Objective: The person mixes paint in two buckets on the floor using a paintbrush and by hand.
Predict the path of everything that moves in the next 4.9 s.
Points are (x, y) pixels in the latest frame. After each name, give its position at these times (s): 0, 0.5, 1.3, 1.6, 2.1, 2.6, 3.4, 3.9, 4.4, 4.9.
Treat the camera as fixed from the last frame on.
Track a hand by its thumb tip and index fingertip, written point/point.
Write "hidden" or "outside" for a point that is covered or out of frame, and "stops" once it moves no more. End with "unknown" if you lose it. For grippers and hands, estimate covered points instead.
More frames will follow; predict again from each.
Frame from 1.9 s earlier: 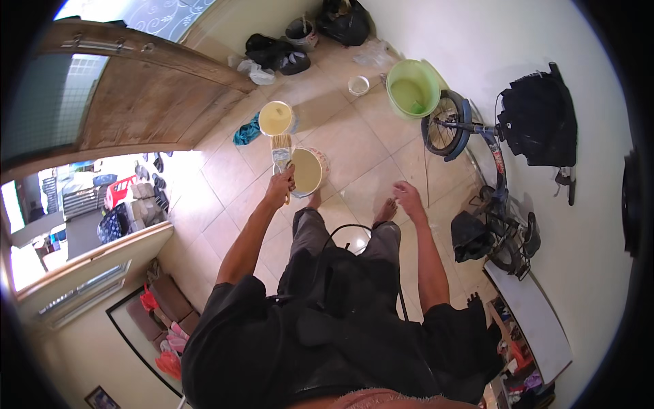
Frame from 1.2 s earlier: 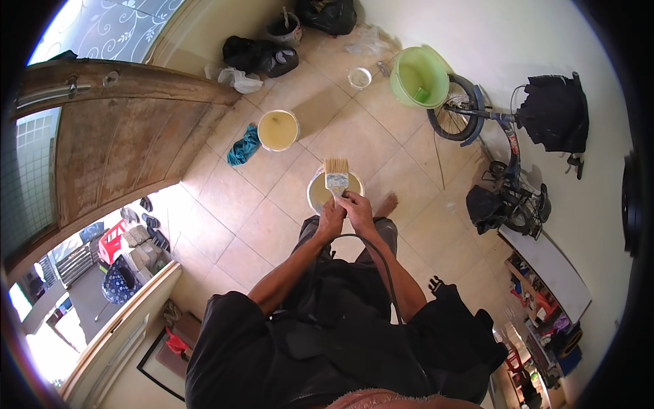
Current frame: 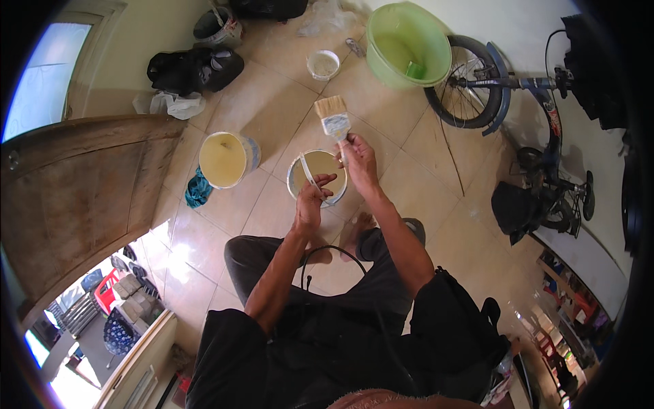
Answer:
wide paintbrush: (336, 126) (336, 107) (344, 110) (357, 105) (367, 108) (370, 108) (365, 102) (371, 102) (369, 105) (363, 104)
white paint bucket with blue-stained rim and red label: (317, 179) (311, 160) (313, 150) stops
left hand: (320, 189)/(327, 175) (312, 141)/(319, 140) (290, 146)/(296, 149) (286, 145)/(281, 143) (224, 142)/(225, 140) (227, 139)/(226, 139) (215, 150)/(214, 150) (232, 155)/(232, 150) (216, 158)/(214, 156) (215, 145)/(213, 144)
right hand: (342, 144)/(339, 139) (328, 124)/(343, 115) (332, 128)/(350, 118) (346, 117)/(362, 111) (366, 114)/(372, 122) (372, 117)/(373, 123) (366, 112)/(367, 118) (369, 114)/(373, 120) (366, 118)/(370, 119) (360, 118)/(364, 120)

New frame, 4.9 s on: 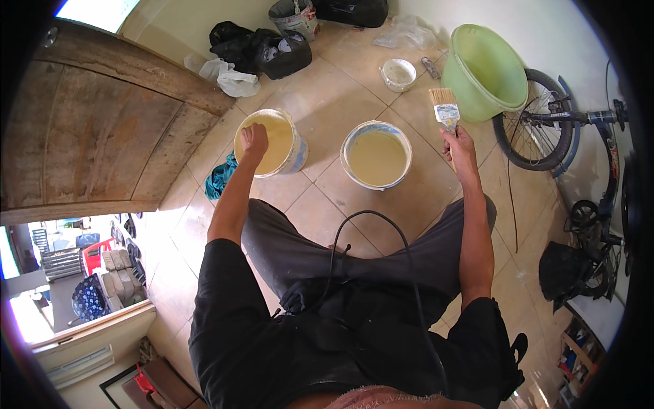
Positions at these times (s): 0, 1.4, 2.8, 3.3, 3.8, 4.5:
left hand: (262, 131)/(260, 130) (261, 131)/(259, 127) (266, 128)/(261, 125) (277, 146)/(274, 142) (255, 152)/(252, 149) (256, 150)/(254, 148)

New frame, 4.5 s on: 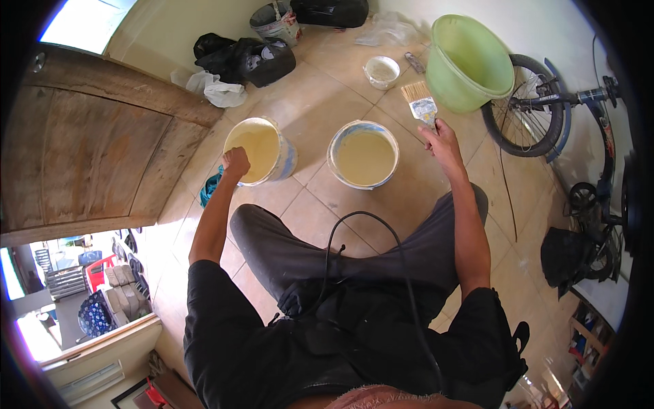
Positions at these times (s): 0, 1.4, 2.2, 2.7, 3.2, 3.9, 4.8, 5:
wide paintbrush: (423, 109) (421, 109) (418, 108) (419, 108) (413, 108) (413, 109) (411, 108) (408, 107)
paint-coated stirring stick: hidden hidden hidden (258, 133) hidden hidden hidden (243, 136)
left hand: (243, 160)/(242, 158) (243, 161)/(240, 158) (244, 164)/(242, 162) (248, 135)/(247, 133) (270, 145)/(266, 140) (261, 160)/(260, 158) (271, 145)/(267, 143) (258, 136)/(255, 136)

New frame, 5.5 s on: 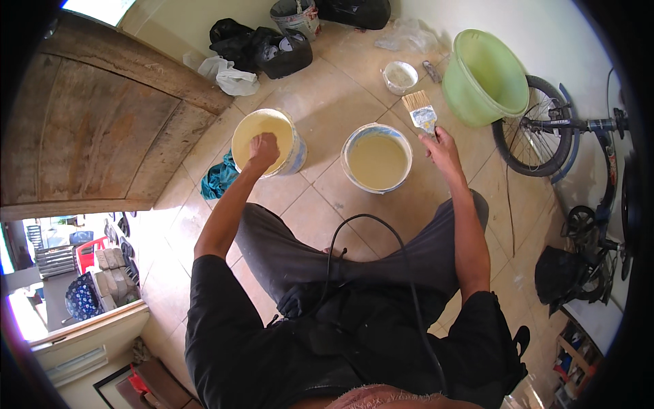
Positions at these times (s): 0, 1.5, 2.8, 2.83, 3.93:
wide paintbrush: (423, 118) (425, 115) (425, 117) (423, 116) (411, 93)
left hand: (275, 146)/(272, 143) (269, 156)/(265, 154) (257, 156)/(254, 153) (260, 155)/(257, 152) (255, 124)/(253, 123)
right hand: (421, 136)/(425, 137) (423, 133)/(426, 134) (423, 135)/(425, 135) (422, 135)/(424, 134) (419, 113)/(419, 110)

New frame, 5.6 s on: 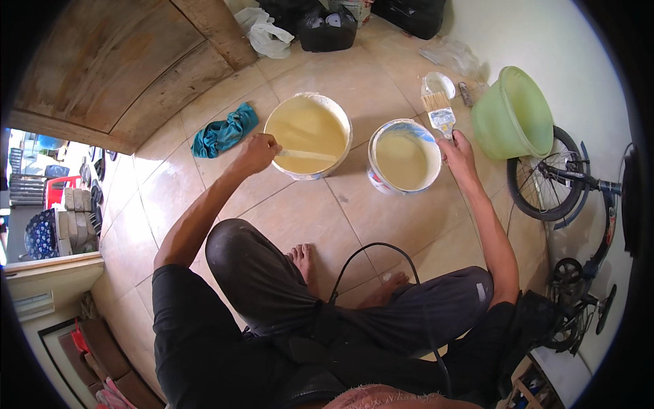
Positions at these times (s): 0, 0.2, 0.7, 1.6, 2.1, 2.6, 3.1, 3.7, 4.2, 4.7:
wide paintbrush: (441, 119) (443, 121) (444, 109) (447, 122) (451, 123) (454, 123) (458, 127) (440, 138) (429, 158) (425, 158)
paint-coated stirring stick: (304, 154) (308, 159) (312, 153) (318, 142) (318, 134) (327, 132) (319, 141) (310, 152) hidden hidden
left hand: (277, 145)/(272, 146) (283, 151)/(277, 152) (316, 120)/(312, 117) (319, 138)/(313, 134) (312, 127)/(302, 125) (323, 125)/(315, 128) (313, 138)/(310, 134) (320, 135)/(318, 133) (321, 127)/(319, 125) (317, 120)/(315, 117)
right hand: (439, 140)/(444, 143) (440, 141)/(443, 143) (443, 136)/(450, 134) (447, 149)/(450, 145) (449, 151)/(454, 145) (452, 151)/(457, 145) (455, 153)/(458, 150) (456, 164)/(456, 154) (456, 166)/(450, 155) (448, 161)/(443, 152)

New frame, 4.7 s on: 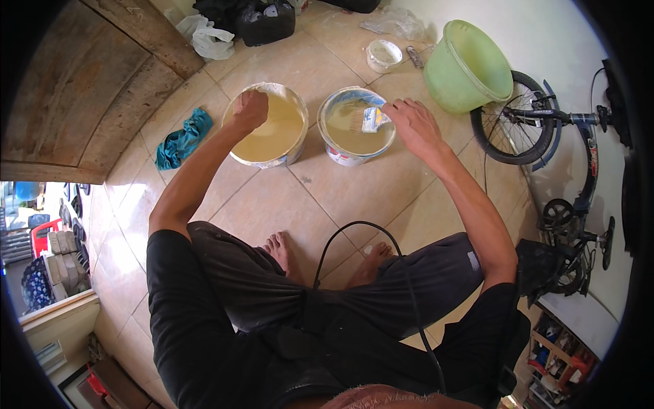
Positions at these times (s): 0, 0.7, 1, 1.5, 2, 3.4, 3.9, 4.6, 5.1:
paint-coated stirring stick: hidden hidden (287, 124) hidden hidden (280, 123) (260, 141) (267, 137) (272, 135)
left hand: (263, 108)/(261, 107) (261, 113)/(260, 113) (276, 111)/(272, 108) (273, 120)/(271, 117) (267, 123)/(264, 121) (270, 111)/(266, 109) (269, 115)/(267, 114) (271, 105)/(266, 102) (270, 117)/(264, 115)

